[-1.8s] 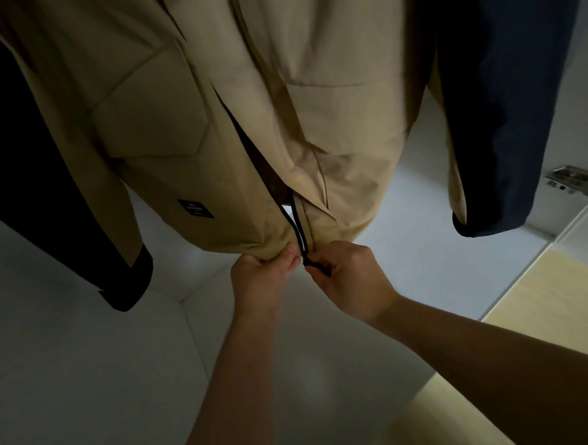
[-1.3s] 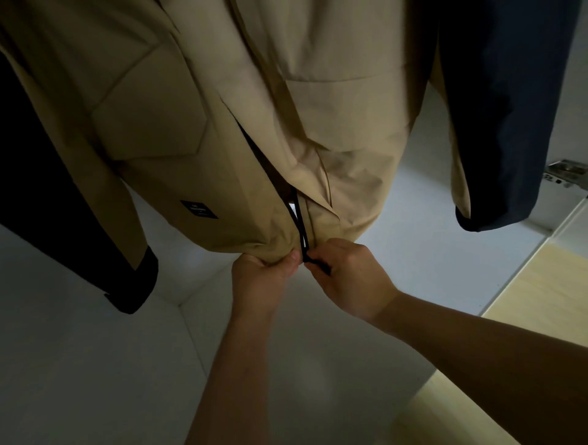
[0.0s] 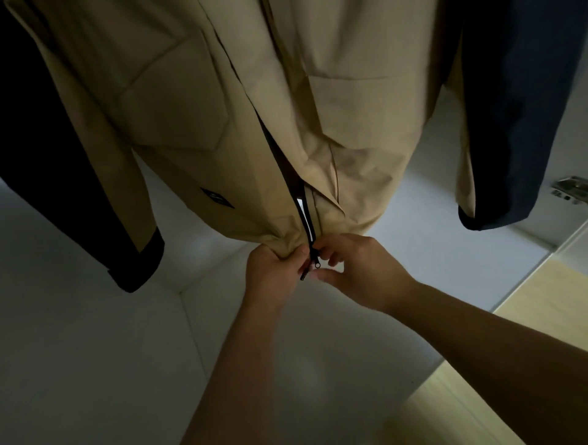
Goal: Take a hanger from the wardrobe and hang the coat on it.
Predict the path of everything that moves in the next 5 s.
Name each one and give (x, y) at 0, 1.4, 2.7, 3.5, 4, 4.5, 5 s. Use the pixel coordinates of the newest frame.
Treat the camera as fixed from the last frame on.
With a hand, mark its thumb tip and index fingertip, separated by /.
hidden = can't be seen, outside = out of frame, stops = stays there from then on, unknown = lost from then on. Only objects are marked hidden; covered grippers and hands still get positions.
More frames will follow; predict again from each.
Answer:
tan and black jacket on its hanger: (280, 106) (287, 112) (289, 111) (295, 107) (299, 102) (304, 82) (287, 51)
left hand: (305, 247)/(310, 251) (302, 256)/(306, 256) (314, 262)/(305, 256) (301, 243)/(296, 253) (300, 241)/(293, 256) (301, 222)/(291, 230) (302, 215)/(299, 227)
right hand: (313, 272)/(312, 245) (321, 245)/(332, 247) (321, 219)/(321, 222) (316, 223)/(311, 220) (302, 236)/(314, 254) (296, 198)/(303, 219) (298, 159)/(304, 188)

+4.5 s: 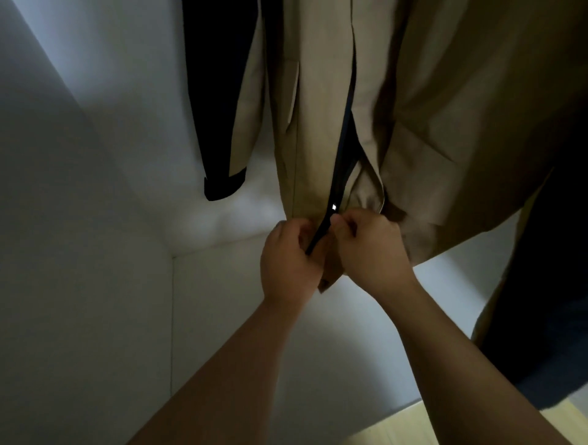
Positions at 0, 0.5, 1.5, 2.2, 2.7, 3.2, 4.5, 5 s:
tan and black jacket on its hanger: (381, 119) (381, 90) (394, 15) outside outside outside outside hidden
left hand: (327, 235)/(314, 239) (329, 230)/(322, 239) (389, 171)/(383, 159) (428, 129)/(404, 121) (468, 53)/(462, 8) outside outside outside
right hand: (334, 213)/(333, 234) (356, 181)/(351, 207) (406, 155)/(397, 183) (473, 55)/(501, 68) outside outside unknown

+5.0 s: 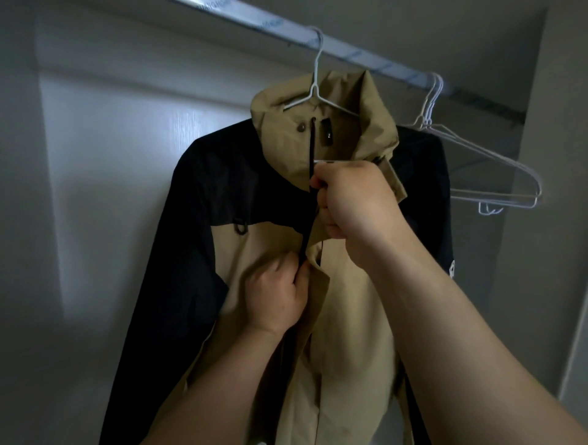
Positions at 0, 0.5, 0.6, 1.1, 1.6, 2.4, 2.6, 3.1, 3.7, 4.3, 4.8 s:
tan and black jacket on its hanger: (303, 271) (311, 273) (312, 275) (308, 278) (300, 278) (304, 271) (308, 271) (296, 273) (295, 271) (297, 272) (294, 283)
left hand: (303, 261)/(295, 275) (311, 259)/(303, 277) (312, 260)/(304, 280) (315, 193)/(295, 202) (267, 145)/(268, 141) (283, 143)/(289, 141) (286, 146)/(294, 145) (304, 157)/(301, 149) (303, 154)/(301, 155) (300, 150)/(297, 151) (271, 257)/(245, 231)
right hand: (318, 177)/(315, 188) (321, 140)/(313, 169) (335, 110)/(320, 147) (332, 114)/(322, 155) (323, 157)/(306, 107) (301, 150)/(312, 143) (309, 157)/(314, 150) (308, 151)/(313, 135) (311, 145)/(313, 155) (310, 138)/(322, 137) (321, 249)/(329, 246)

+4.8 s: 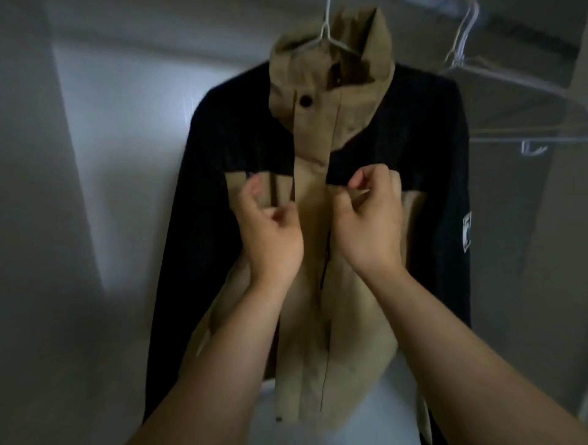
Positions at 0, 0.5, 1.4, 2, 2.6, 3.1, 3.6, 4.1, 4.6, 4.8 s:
tan and black jacket on its hanger: (312, 234) (312, 234) (319, 284) (331, 293) (312, 293) (309, 293) (310, 294) (307, 298) (316, 303) (317, 307)
left hand: (291, 204)/(263, 178) (279, 438)/(277, 442) (310, 430)/(309, 432) (320, 432)/(316, 436) (330, 443)/(331, 436) outside/(326, 438) (323, 437)/(317, 439) (324, 437)/(326, 442) (326, 443)/(328, 436) (326, 444)/(327, 441)
right hand: (343, 190)/(352, 184) (324, 433)/(326, 428) (325, 427)/(323, 427) outside/(331, 436) (339, 435)/outside outside outside outside outside outside

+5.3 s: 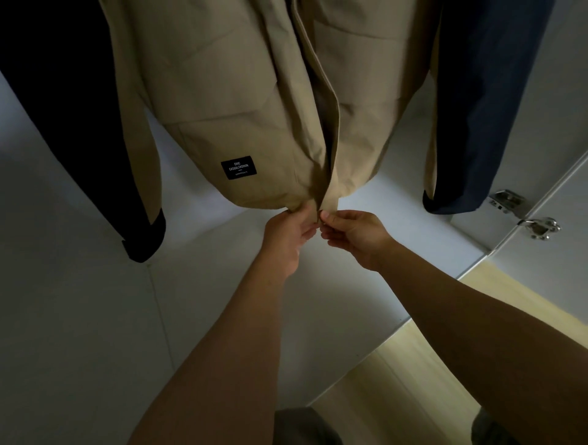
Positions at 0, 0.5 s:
tan and black jacket on its hanger: (289, 92) (271, 18)
left hand: (313, 205)/(317, 210) (266, 217)/(266, 217)
right hand: (319, 216)/(322, 221) (339, 161)/(327, 160)

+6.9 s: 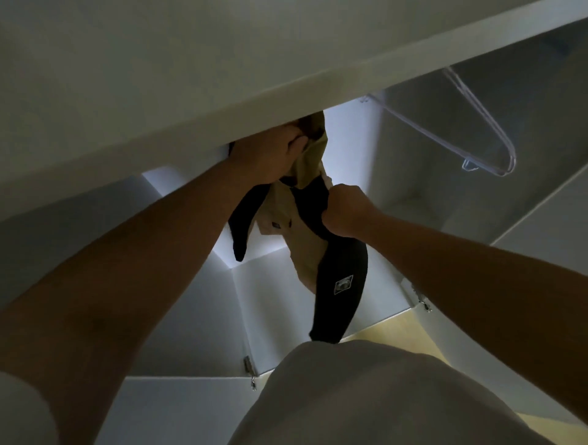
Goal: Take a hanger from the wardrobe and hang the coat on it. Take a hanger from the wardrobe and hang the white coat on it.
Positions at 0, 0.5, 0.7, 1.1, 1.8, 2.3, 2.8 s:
tan and black jacket on its hanger: (308, 225) (277, 239) (256, 248) (207, 275) (210, 187) stops
white wire hanger: (446, 124) (446, 124) (446, 124) (446, 124) (446, 124) (508, 101) (532, 87)
left hand: (305, 134)/(299, 137) (236, 145)/(226, 166) (191, 158)/(183, 181) (133, 180)/(123, 203) (317, 156)/(310, 171) (480, 106)/(471, 127) (470, 109)/(470, 117)

